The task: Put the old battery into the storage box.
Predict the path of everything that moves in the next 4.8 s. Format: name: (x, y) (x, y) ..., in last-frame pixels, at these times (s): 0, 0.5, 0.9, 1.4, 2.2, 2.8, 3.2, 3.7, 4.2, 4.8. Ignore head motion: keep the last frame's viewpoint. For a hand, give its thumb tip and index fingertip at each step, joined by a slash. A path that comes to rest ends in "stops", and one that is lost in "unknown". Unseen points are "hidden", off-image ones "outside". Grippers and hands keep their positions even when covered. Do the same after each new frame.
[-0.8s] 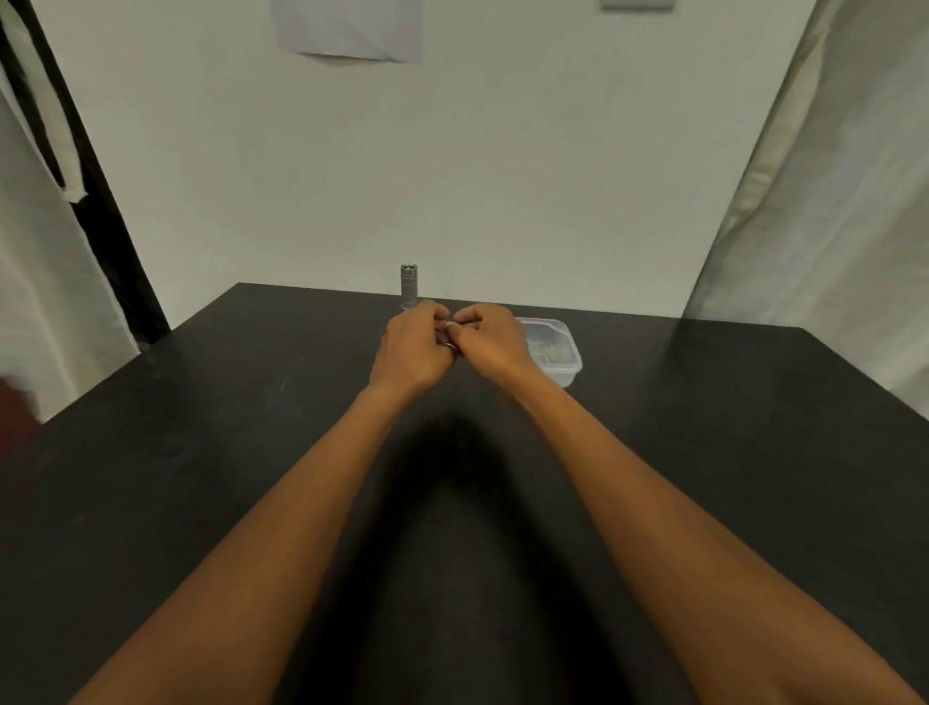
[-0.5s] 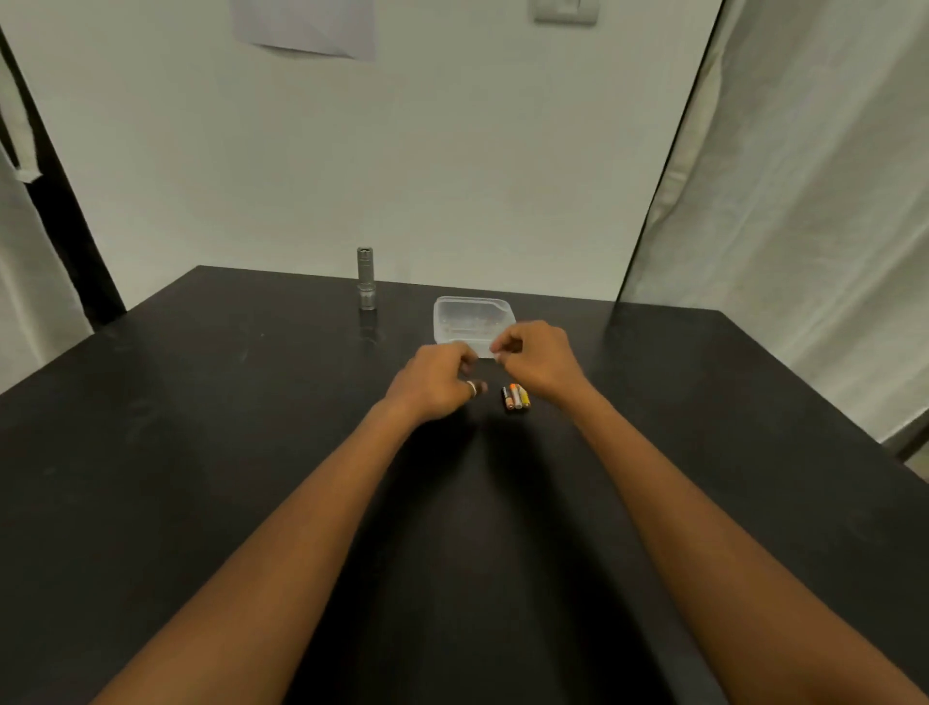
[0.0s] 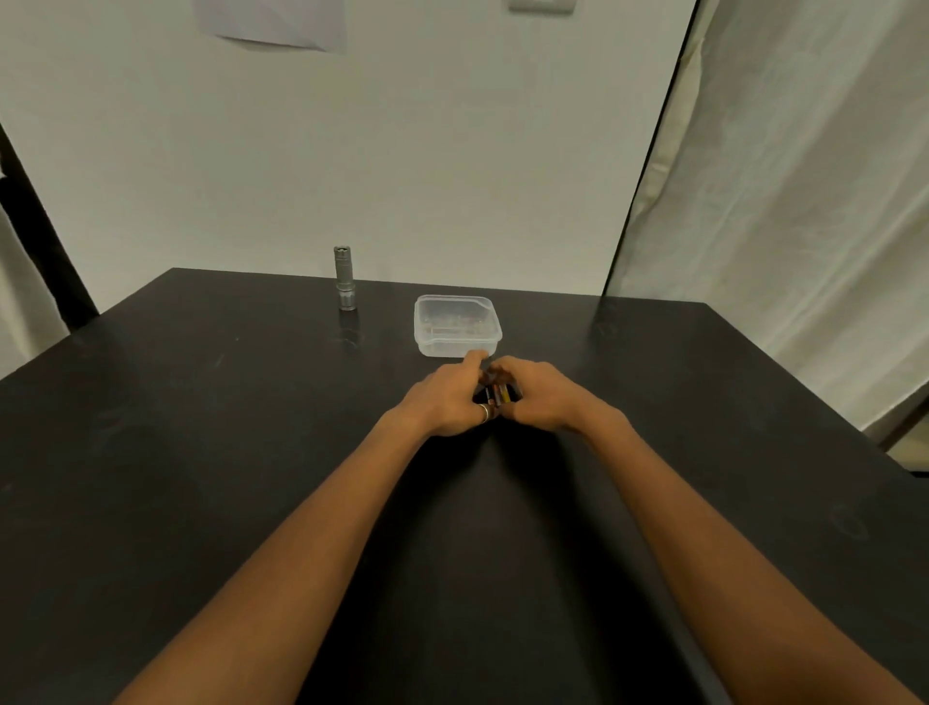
black battery: (489, 394) (467, 350) (449, 301) (462, 322) (451, 321) (451, 321) (451, 321) (451, 321) (451, 321) hidden
orange and silver battery: (499, 394) (493, 355) (480, 312) (474, 303) (451, 336) stops
yellow battery: (507, 394) (507, 394) (507, 394) (507, 394) (507, 394) (507, 394) (507, 394) (490, 374) (453, 334) (452, 332)
left hand: (492, 415)/(486, 357) (472, 371)/(471, 328) (449, 314)/(460, 296) (448, 320)/(460, 305) (425, 312)/(422, 290) (424, 318)/(419, 295) (431, 314)/(420, 302) (440, 328)/(432, 318) stops
right hand: (501, 411)/(489, 376) (498, 370)/(490, 336) (481, 318)/(477, 302) (489, 311)/(479, 287) (457, 331)/(445, 306) (466, 314)/(452, 306) (489, 322)/(479, 322) (504, 375)/(503, 376) (463, 321)/(457, 319) (453, 332)/(455, 321)

